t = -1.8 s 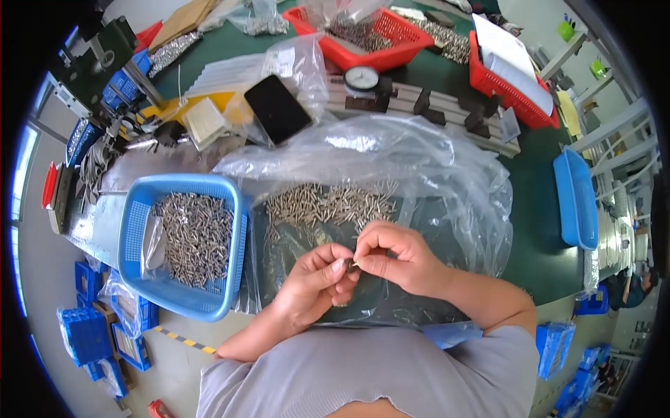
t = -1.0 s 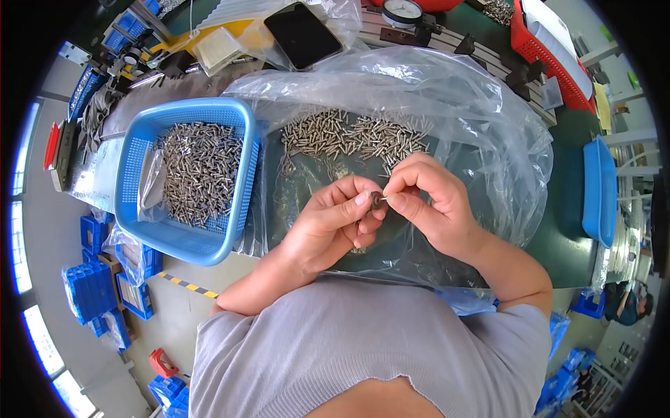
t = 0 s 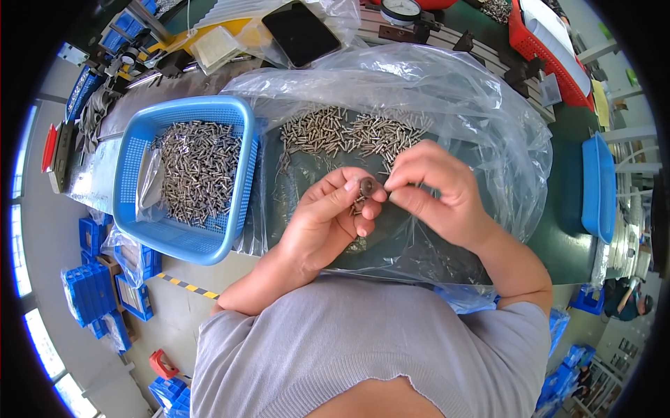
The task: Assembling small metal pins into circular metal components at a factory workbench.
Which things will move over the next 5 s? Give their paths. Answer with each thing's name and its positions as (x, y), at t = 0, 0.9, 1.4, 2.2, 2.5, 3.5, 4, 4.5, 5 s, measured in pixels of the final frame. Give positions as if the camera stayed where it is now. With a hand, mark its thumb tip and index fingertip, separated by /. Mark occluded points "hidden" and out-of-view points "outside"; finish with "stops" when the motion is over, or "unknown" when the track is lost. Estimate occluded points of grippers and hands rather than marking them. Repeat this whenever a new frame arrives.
small round metal ring: (367, 186) (365, 189) (369, 189) (378, 203) (379, 191) (366, 187) (368, 188) (370, 190) (377, 197)
small metal pin: hidden hidden (386, 177) (383, 186) (381, 191) hidden hidden hidden hidden
small metal pin: hidden hidden hidden hidden hidden hidden (396, 174) (391, 182) (383, 197)
left hand: (351, 179)/(369, 182) (348, 178)/(372, 178) (353, 178)/(373, 176) (366, 186)/(379, 194) (363, 183)/(379, 186) (350, 180)/(365, 181) unknown
right hand: (395, 194)/(401, 182) (398, 189)/(395, 178) (399, 181)/(401, 175) (389, 199)/(395, 191) (388, 197)/(395, 182) (399, 187)/(403, 178) (407, 179)/(409, 170) (403, 187)/(405, 179) (393, 197)/(397, 190)

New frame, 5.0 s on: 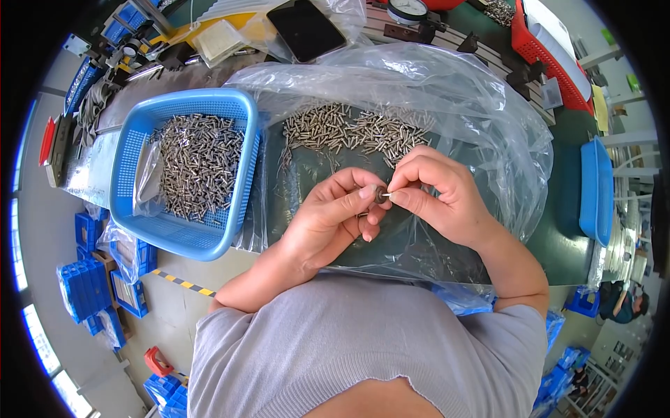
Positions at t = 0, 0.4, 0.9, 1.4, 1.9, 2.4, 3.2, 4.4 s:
small round metal ring: (380, 194) (382, 200) (381, 195) (371, 184) (373, 188) (375, 195) (368, 185) (371, 189)
small metal pin: hidden hidden hidden hidden (395, 172) (379, 193) hidden hidden
left hand: (367, 187)/(379, 184) (370, 190)/(380, 186) (369, 183)/(383, 185) (357, 175)/(372, 175) (357, 177)/(372, 179) (363, 180)/(378, 184) (355, 174)/(370, 178) (355, 175)/(372, 179)
right hand: (396, 195)/(400, 188) (388, 206)/(393, 192) (386, 200)/(393, 185) (395, 171)/(394, 159) (401, 175)/(401, 169) (389, 194)/(389, 188) (405, 176)/(408, 165) (402, 175)/(406, 169)

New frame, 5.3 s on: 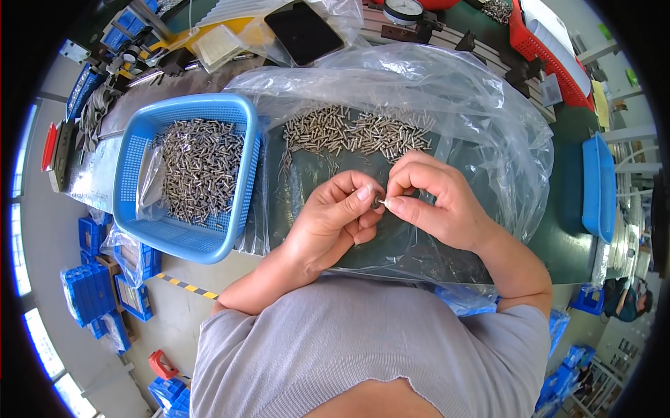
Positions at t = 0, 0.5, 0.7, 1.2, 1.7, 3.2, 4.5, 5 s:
small round metal ring: (376, 199) (377, 196) (368, 186) (370, 188) (374, 195) (370, 191) (370, 190) (373, 195)
small metal pin: hidden hidden hidden (395, 184) (378, 194) hidden hidden hidden
right hand: (394, 205)/(401, 200) (389, 199)/(393, 186) (404, 176)/(409, 167) (406, 176)/(405, 170) (390, 192)/(397, 189) (404, 185)/(407, 177) (408, 178)/(411, 170) (411, 180)/(414, 176)

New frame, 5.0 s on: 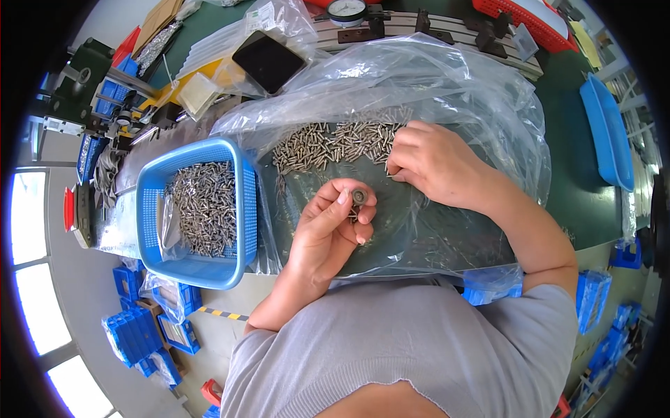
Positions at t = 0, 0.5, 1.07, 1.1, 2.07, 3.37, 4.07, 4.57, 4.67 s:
small metal pin: (390, 176) (370, 203) (363, 205) (363, 205) hidden hidden hidden hidden hidden
small metal pin: hidden hidden hidden hidden hidden (381, 168) (381, 158) (366, 191) (364, 197)
right hand: (402, 174)/(404, 170) (382, 200)/(385, 193) (377, 207)/(376, 190) (377, 209)/(376, 192) (396, 172)/(393, 166) (390, 165)/(389, 163) (391, 161)/(382, 156) (379, 188)/(373, 184) (376, 194)/(372, 188)

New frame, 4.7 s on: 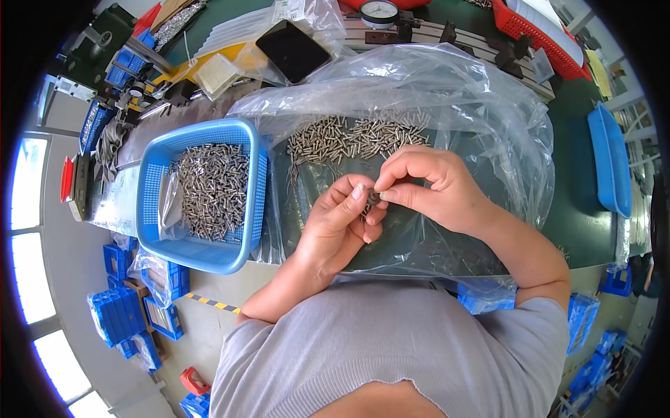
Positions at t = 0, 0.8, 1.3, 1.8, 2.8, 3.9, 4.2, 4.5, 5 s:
small metal pin: hidden hidden hidden hidden hidden hidden (395, 181) (387, 185) (381, 199)
right hand: (390, 193)/(386, 187) (384, 208)/(383, 193) (399, 187)/(399, 177) (411, 177)/(407, 169) (399, 187)/(405, 181) (394, 197)/(398, 186) (409, 183)/(406, 172) (401, 187)/(403, 180) (392, 199)/(397, 194)

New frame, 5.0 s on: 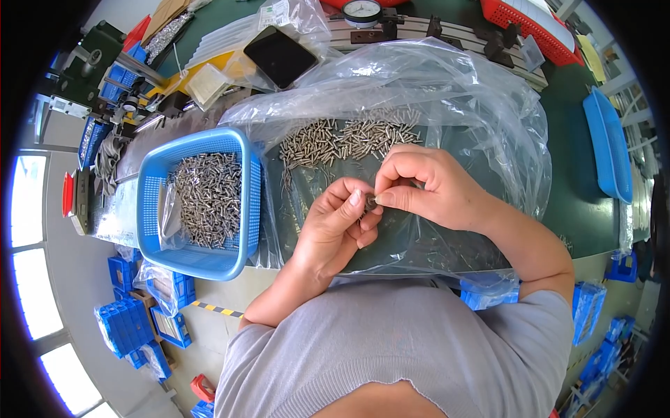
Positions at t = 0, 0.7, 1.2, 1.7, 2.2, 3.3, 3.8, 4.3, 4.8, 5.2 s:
small round metal ring: (370, 202) (372, 200) (363, 192) (364, 193) (364, 192) (370, 206) (371, 194) (363, 189) (364, 193) (369, 197)
small metal pin: hidden hidden hidden (389, 176) hidden hidden (369, 192) hidden hidden hidden
small metal pin: hidden hidden hidden hidden hidden hidden hidden hidden (386, 175) (373, 196)
left hand: (354, 189)/(367, 191) (355, 190)/(371, 192) (348, 185)/(369, 181) (349, 186)/(367, 184) (349, 186)/(366, 183) (356, 192)/(367, 196) (353, 186)/(369, 187) (347, 185)/(366, 176) (348, 185)/(365, 183) (353, 186)/(367, 186)
right hand: (385, 198)/(390, 193) (380, 205)/(381, 189) (403, 164)/(401, 155) (400, 173)/(400, 164) (393, 175)/(394, 170) (376, 207)/(381, 194) (377, 200)/(382, 187) (407, 152)/(404, 145) (398, 177)/(399, 171) (383, 194)/(388, 191)

